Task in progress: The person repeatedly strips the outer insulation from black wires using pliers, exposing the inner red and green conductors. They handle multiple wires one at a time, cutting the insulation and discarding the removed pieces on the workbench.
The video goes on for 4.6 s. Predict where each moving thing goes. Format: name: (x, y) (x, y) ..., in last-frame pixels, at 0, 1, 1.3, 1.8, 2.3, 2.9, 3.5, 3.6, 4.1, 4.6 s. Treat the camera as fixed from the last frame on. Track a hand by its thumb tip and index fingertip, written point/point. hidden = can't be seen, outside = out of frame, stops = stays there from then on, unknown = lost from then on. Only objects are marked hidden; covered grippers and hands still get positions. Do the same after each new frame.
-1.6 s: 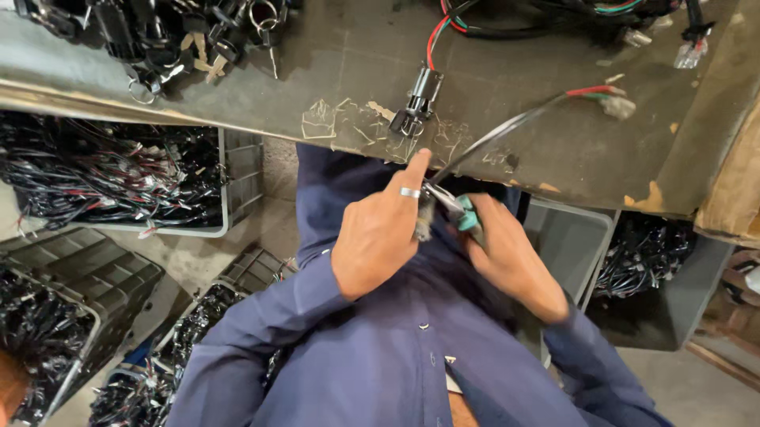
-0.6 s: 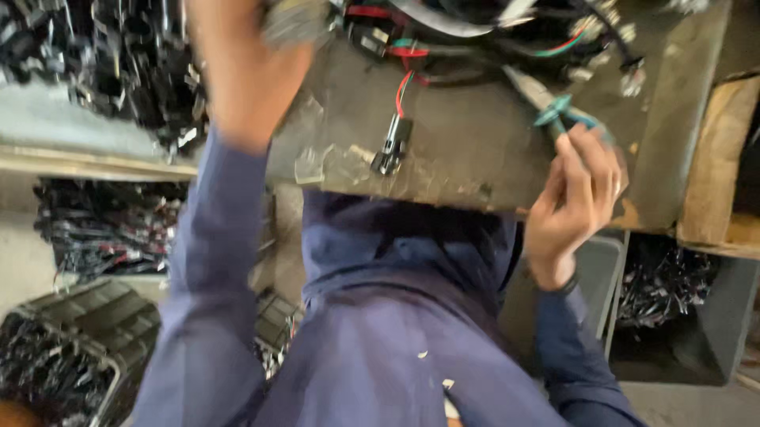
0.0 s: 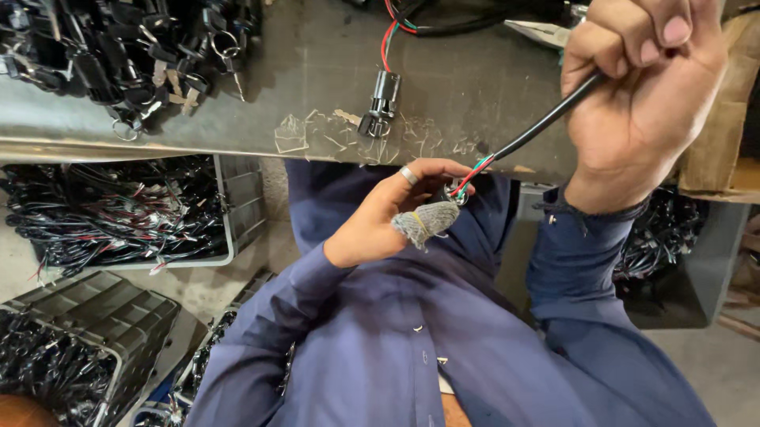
teal-handled needle-nose pliers: (556, 37) (556, 37) (556, 37) (556, 37) (556, 37) (556, 37) (556, 37) (556, 37) (556, 37) (584, 64)
black cable with key switch: (546, 121) (579, 191) (550, 203) (531, 152) (580, 144) (580, 177) (505, 114) (508, 112) (540, 170) (502, 110)
left hand: (447, 218)/(464, 175) (471, 234)/(483, 214) (462, 231)/(469, 217) (442, 194)/(443, 189) (445, 218)/(461, 181) (448, 212)/(451, 175) (433, 177)/(428, 148) (438, 184)/(433, 140) (469, 210)/(465, 168) (436, 167)/(444, 150)

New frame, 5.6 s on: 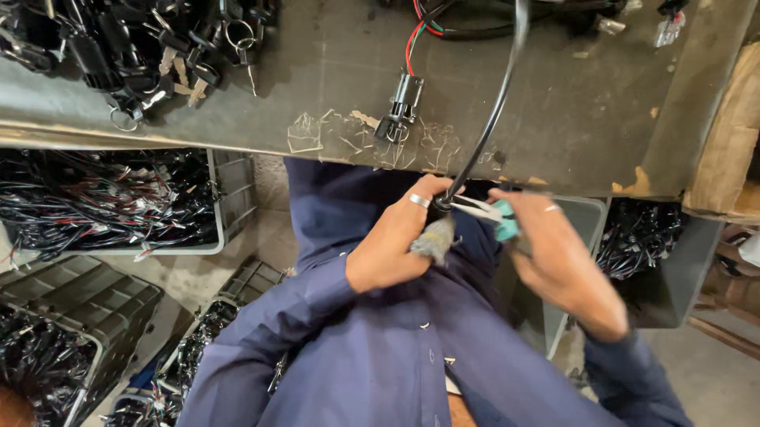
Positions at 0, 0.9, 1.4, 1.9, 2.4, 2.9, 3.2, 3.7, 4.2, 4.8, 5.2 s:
teal-handled needle-nose pliers: (503, 219) (462, 211) (458, 212) (447, 219) (444, 219) (452, 213) (539, 128) (622, 64) stops
black cable with key switch: (492, 122) (477, 115) (475, 111) (473, 114) (476, 111) (480, 129) hidden hidden hidden hidden hidden
black cable with key switch: hidden hidden hidden hidden hidden hidden hidden outside (566, 203) (602, 129) (566, 145)
left hand: (443, 228)/(456, 185) (415, 219)/(417, 178) (406, 200)/(405, 179) (398, 214)/(402, 180) (402, 209)/(405, 175) (403, 236)/(413, 180) (219, 21)/outside (429, 48)/outside (483, 243)/(495, 215) (462, 205)/(475, 195) (455, 210)/(477, 194)
right hand: (513, 243)/(497, 192) (464, 226)/(460, 198) (463, 221)/(462, 199) (449, 241)/(445, 212) (443, 236)/(448, 216) (448, 223)/(445, 201) (528, 161)/(550, 126) (579, 141)/(588, 100) outside/(691, 178) (609, 132)/(575, 133) (490, 198)/(484, 178)

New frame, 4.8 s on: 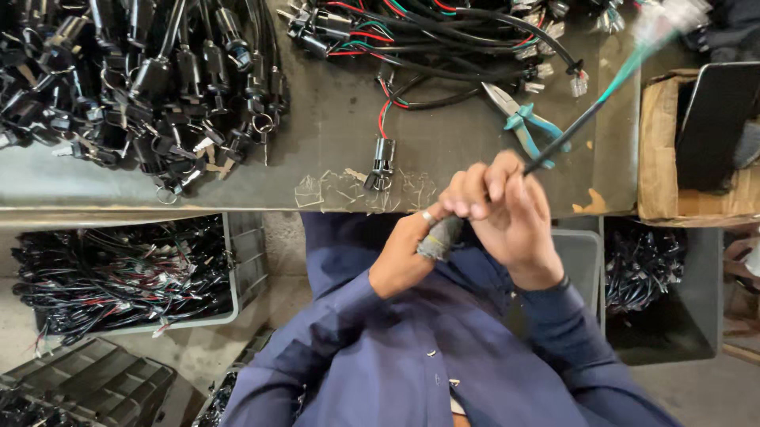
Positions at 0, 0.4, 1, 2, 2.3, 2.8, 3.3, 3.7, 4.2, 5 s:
teal-handled needle-nose pliers: (520, 119) (520, 119) (520, 119) (520, 119) (520, 119) (520, 119) (540, 222) (485, 232) (467, 240) (444, 244)
black cable with key switch: (540, 159) (519, 175) (539, 195) (493, 182) (521, 221) (528, 211) (467, 158) (501, 210) (452, 164) (444, 165)
left hand: (447, 234)/(457, 224) (441, 237)/(457, 223) (440, 246)/(452, 208) (439, 221)/(440, 193) (469, 260)/(472, 223) (458, 232)/(462, 211) (429, 207)/(427, 198) (449, 245)/(455, 219) (424, 252)/(426, 217) (398, 253)/(394, 223)
right hand: (539, 159)/(518, 163) (466, 223)/(459, 208) (457, 229)/(463, 222) (446, 266)/(442, 229) (471, 262)/(467, 250) (455, 232)/(464, 218) (511, 242)/(520, 225) (493, 249)/(480, 216) (479, 261)/(469, 225) (451, 254)/(450, 236)

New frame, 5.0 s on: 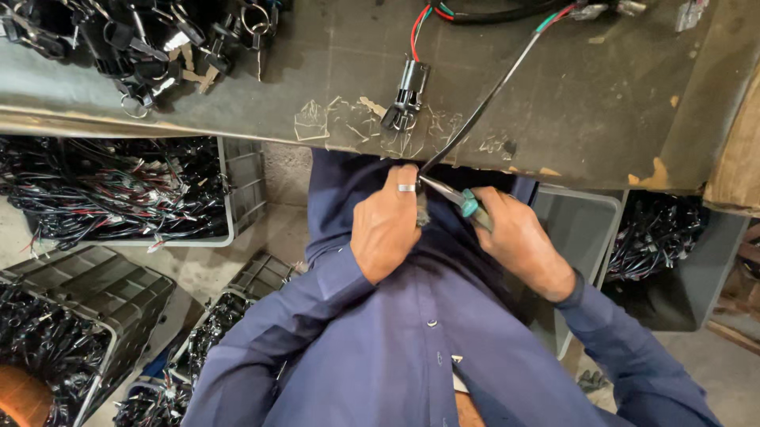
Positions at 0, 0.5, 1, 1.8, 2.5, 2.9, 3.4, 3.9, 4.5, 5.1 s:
teal-handled needle-nose pliers: (467, 204) (455, 206) (528, 209) (597, 53) stops
black cable with key switch: (481, 109) (483, 111) (180, 18) hidden hidden hidden hidden hidden hidden hidden
black cable with key switch: hidden hidden hidden (557, 81) (605, 187) (613, 201) (626, 141) (619, 164) (588, 156) (546, 118)
left hand: (412, 209)/(412, 174) (403, 207)/(406, 165) (231, 86)/(193, 9) (524, 185)/(525, 185) (498, 242)/(518, 208) (484, 231)/(499, 207) (479, 216)/(493, 188) (471, 208)/(484, 164) (480, 204)/(491, 162) (471, 191)/(479, 162)
right hand: (472, 214)/(474, 195) (458, 229)/(461, 199) (519, 201)/(525, 180) (660, 72)/(586, 62) outside/(759, 117) outside (541, 209)/(520, 171) (490, 188)/(513, 173) (501, 169)/(497, 160) (468, 218)/(468, 182)

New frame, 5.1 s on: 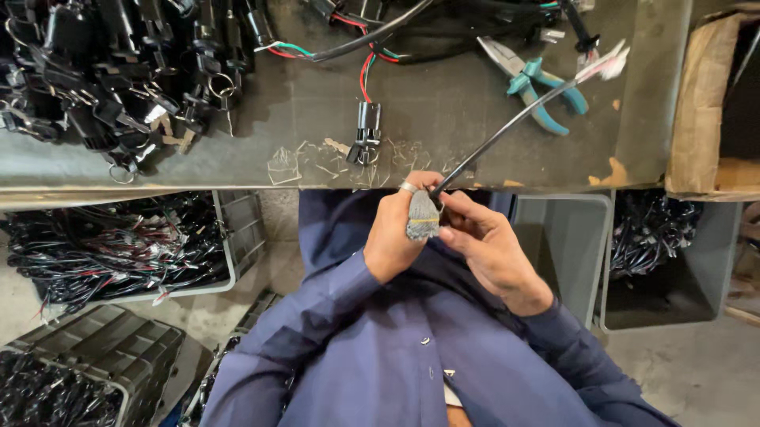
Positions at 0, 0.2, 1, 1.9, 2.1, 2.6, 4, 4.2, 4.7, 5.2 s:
teal-handled needle-nose pliers: (525, 77) (525, 77) (556, 172) (481, 220) (476, 214) (457, 219) (463, 240) (456, 227) (497, 184) (499, 128)
black cable with key switch: (499, 134) (525, 159) (452, 107) (462, 122) (457, 118) (452, 128) (487, 183) (465, 127) (218, 107) hidden
left hand: (441, 209)/(443, 182) (465, 239)/(470, 207) (396, 179)/(400, 169) (429, 236)/(434, 190) (433, 224)/(429, 198) (415, 229)/(408, 205) (441, 271)/(453, 225) (408, 241)/(409, 175) (242, 125)/(193, 70) (286, 87)/(292, 36)
right hand: (445, 234)/(441, 200) (462, 234)/(458, 218) (513, 198)/(525, 179) (492, 240)/(477, 192) (491, 230)/(477, 197) (470, 232)/(460, 209) (443, 235)/(443, 218) (455, 246)/(453, 221) (486, 186)/(495, 163) (506, 145)/(529, 126)

